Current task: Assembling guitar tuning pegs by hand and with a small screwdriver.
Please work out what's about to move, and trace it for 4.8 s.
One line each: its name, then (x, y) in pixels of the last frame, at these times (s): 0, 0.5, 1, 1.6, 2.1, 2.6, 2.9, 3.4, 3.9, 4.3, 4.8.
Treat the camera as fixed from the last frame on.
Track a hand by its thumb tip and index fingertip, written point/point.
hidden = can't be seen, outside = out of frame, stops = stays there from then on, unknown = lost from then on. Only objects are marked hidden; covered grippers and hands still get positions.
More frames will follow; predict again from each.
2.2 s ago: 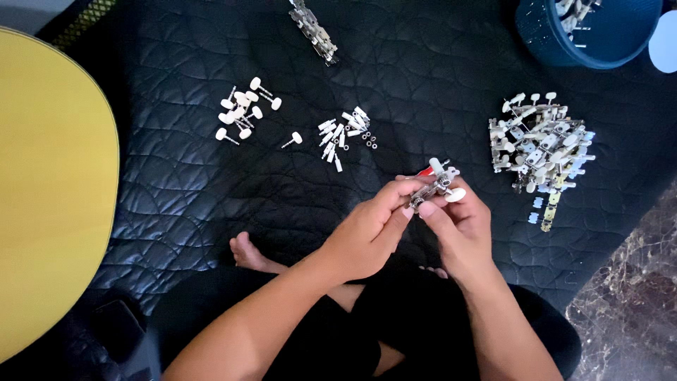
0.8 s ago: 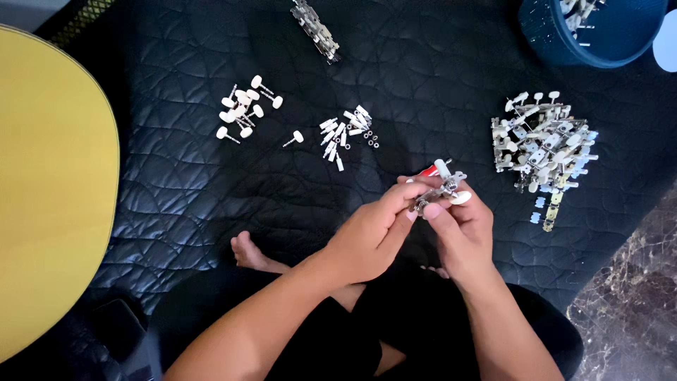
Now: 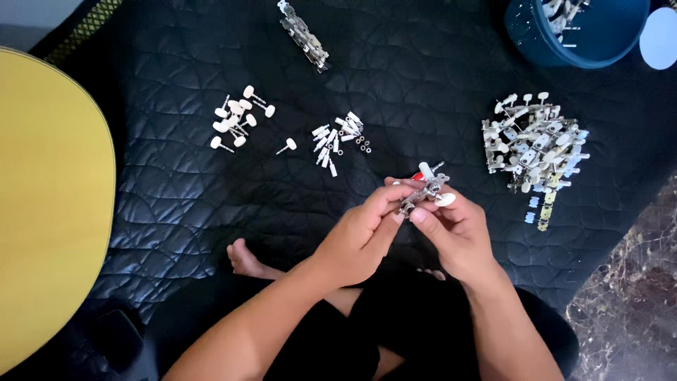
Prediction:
metal guitar tuner plate with white pegs: (422, 195) (423, 196) (421, 197) (420, 194) (420, 196) (420, 192) (418, 191) (417, 185) (416, 184) (415, 184) (406, 180)
left hand: (397, 218)/(413, 193) (397, 216)/(414, 190) (395, 217)/(413, 193) (397, 214)/(412, 191) (398, 214)/(416, 191) (398, 212)/(415, 187) (399, 210)/(415, 184) (393, 208)/(408, 187) (394, 209)/(408, 183) (392, 208)/(408, 188) (389, 203)/(402, 182)
right hand: (407, 209)/(412, 214) (409, 206)/(406, 203) (399, 211)/(405, 207) (406, 205)/(404, 207) (398, 209)/(412, 217) (413, 202)/(409, 203) (400, 207)/(406, 205) (434, 199)/(411, 189) (421, 199)/(412, 184) (408, 200)/(411, 193) (411, 203)/(415, 193)

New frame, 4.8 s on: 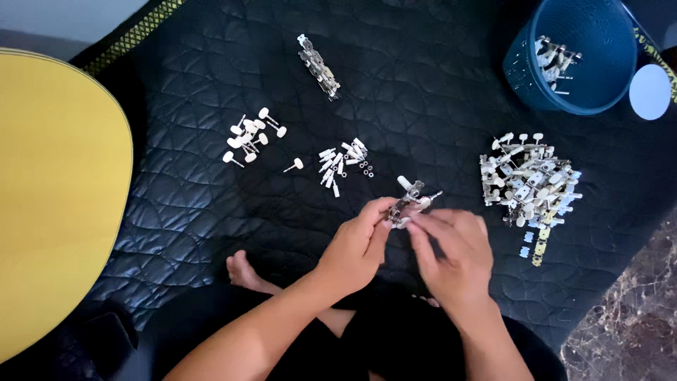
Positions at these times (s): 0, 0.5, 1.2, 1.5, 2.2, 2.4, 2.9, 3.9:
metal guitar tuner plate with white pegs: (404, 204) (409, 208) (410, 207) (412, 211) (412, 209) (411, 210) (415, 211) (422, 225)
left hand: (388, 225)/(400, 205) (392, 229)/(403, 209) (387, 228)/(401, 213) (393, 229)/(406, 212) (392, 227)/(410, 213) (394, 229)/(410, 214) (395, 233)/(410, 214) (402, 244)/(418, 221)
right hand: (408, 226)/(412, 216) (404, 225)/(401, 218) (406, 229)/(405, 219) (405, 229)/(404, 222) (419, 229)/(415, 225) (415, 233)/(413, 226) (410, 233)/(411, 229) (413, 240)/(416, 204)

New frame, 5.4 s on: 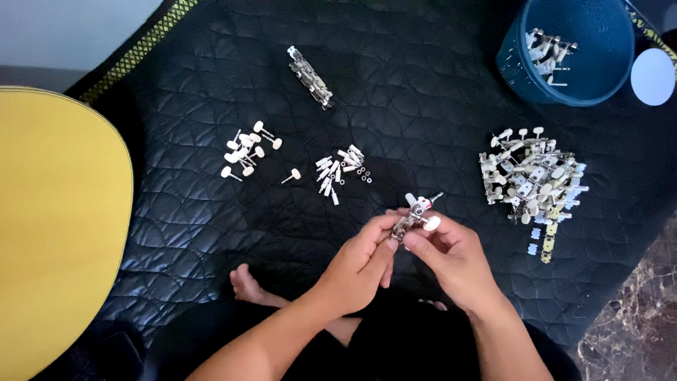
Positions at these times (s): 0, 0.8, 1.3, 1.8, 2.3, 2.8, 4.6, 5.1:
metal guitar tuner plate with white pegs: (408, 220) (397, 208) (404, 217) (404, 214) (403, 214) (402, 213) (398, 205) (396, 204)
left hand: (392, 240)/(409, 219) (384, 230)/(399, 214) (388, 238)/(403, 221) (388, 236)/(402, 220) (387, 236)/(403, 218) (385, 233)/(401, 214) (392, 225)/(398, 209) (383, 225)/(392, 208)
right hand: (404, 235)/(398, 223) (405, 231)/(413, 192) (406, 226)/(408, 191) (404, 228)/(401, 194) (403, 224)/(411, 186) (402, 225)/(421, 176) (440, 284)/(393, 271) (431, 227)/(428, 220)

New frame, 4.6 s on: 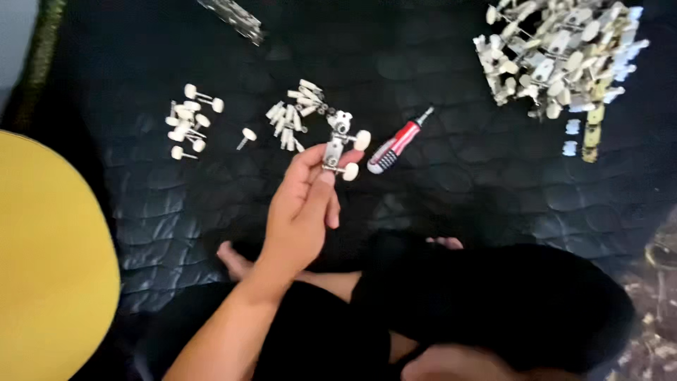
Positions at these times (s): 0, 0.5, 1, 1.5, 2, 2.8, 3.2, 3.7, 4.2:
metal guitar tuner plate with white pegs: (335, 145) (331, 145) (326, 149) (336, 156) (341, 162) (345, 169) (347, 170) (338, 167) (338, 168)
left hand: (330, 175)/(340, 150) (318, 177)/(331, 151) (316, 181)/(330, 152) (321, 190)/(335, 159) (320, 195)/(333, 161) (324, 203)/(340, 174) (324, 203)/(340, 173) (319, 200)/(337, 169) (319, 200)/(337, 169)
right hand: (345, 254)/(304, 242) (360, 168)/(351, 160) (331, 181)/(321, 171) (330, 184)/(325, 177) (339, 185)/(374, 151) (336, 194)/(329, 185) (337, 196)/(324, 175) (335, 184)/(328, 181) (333, 183)/(321, 170)

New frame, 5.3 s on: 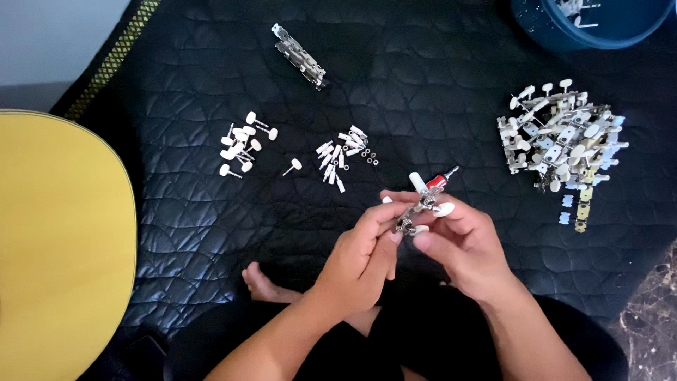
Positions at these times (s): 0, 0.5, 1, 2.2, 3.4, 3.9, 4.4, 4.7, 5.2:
metal guitar tuner plate with white pegs: (417, 211) (421, 215) (422, 220) (418, 212) (417, 211) (411, 204) (395, 194) (398, 195) (404, 197)
left hand: (396, 236)/(412, 209) (397, 239)/(412, 214) (397, 243)/(411, 219) (397, 238)/(411, 214) (399, 237)/(412, 214) (393, 231)/(408, 208) (382, 221)/(392, 195) (385, 222)/(394, 196) (388, 225)/(399, 200)
right hand: (417, 235)/(406, 226) (414, 237)/(403, 220) (412, 239)/(404, 225) (409, 232)/(407, 233) (411, 233)/(406, 232) (420, 228)/(402, 208) (423, 218)/(439, 209) (411, 220)/(409, 204) (409, 225)/(408, 213)

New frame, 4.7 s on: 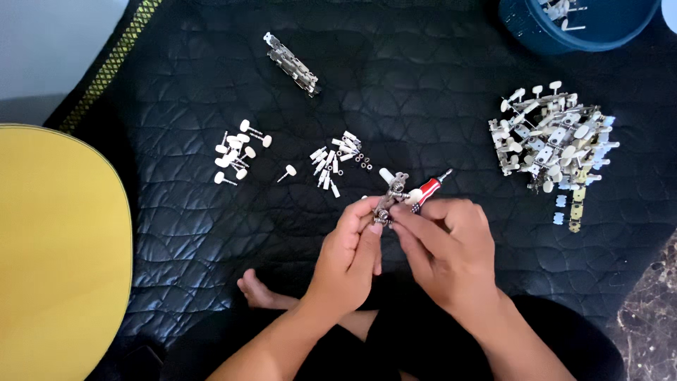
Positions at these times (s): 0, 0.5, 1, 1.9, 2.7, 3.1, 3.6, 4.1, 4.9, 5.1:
metal guitar tuner plate with white pegs: (389, 200) (395, 202) (404, 210) (408, 218) (412, 222) (413, 224) (408, 220) (409, 222) (401, 209) (400, 208)
left hand: (377, 227)/(385, 201) (380, 229)/(390, 205) (382, 237)/(395, 209) (389, 243)/(402, 219) (389, 246)/(405, 219) (391, 247)/(406, 223) (388, 245)/(404, 222) (387, 248)/(404, 222) (385, 234)/(400, 207) (385, 234)/(400, 206)
right hand: (403, 224)/(399, 208) (401, 229)/(399, 218) (402, 232)/(403, 225) (406, 236)/(406, 213) (406, 241)/(403, 223) (404, 245)/(403, 225) (406, 239)/(394, 217) (401, 244)/(395, 218) (404, 226)/(394, 217) (404, 225)/(395, 218)

